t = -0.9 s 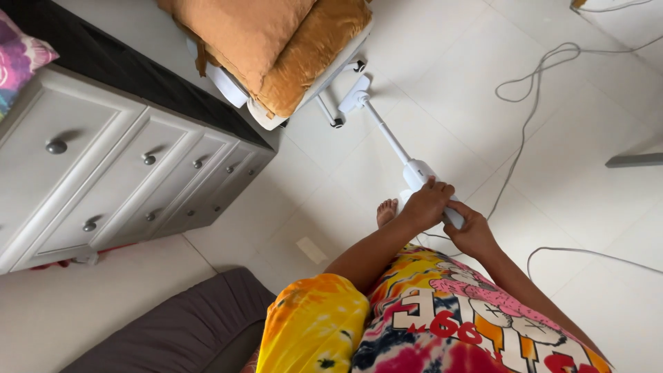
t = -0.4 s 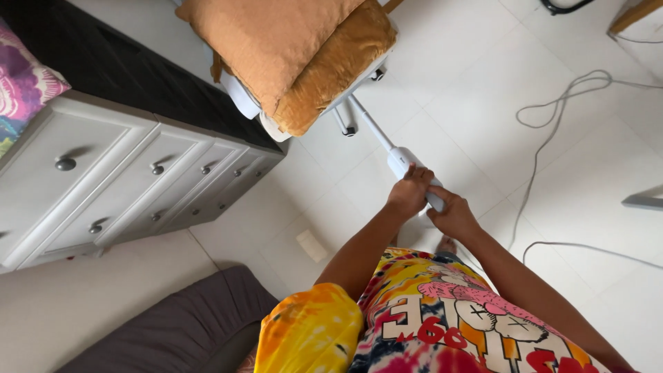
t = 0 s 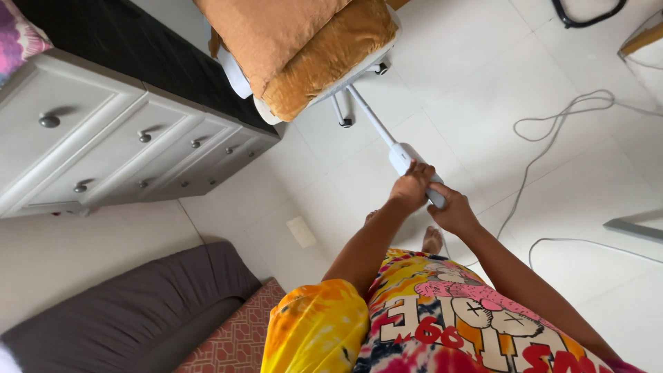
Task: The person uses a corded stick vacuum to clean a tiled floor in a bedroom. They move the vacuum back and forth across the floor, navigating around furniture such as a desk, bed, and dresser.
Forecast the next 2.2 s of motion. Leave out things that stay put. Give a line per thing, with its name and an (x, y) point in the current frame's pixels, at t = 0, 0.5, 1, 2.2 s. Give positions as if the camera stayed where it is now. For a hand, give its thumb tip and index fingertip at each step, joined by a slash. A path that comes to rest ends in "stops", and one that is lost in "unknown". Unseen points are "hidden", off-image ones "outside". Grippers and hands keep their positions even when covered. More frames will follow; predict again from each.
white corded stick vacuum: (400, 154) (475, 202) (517, 248) (337, 226)
left hand: (424, 193)/(431, 174) (508, 246)/(522, 225) (577, 319)/(584, 295) (366, 265)/(372, 245)
right hand: (427, 207)/(426, 184) (522, 266)/(518, 241) (582, 334)/(574, 296) (368, 285)/(363, 263)

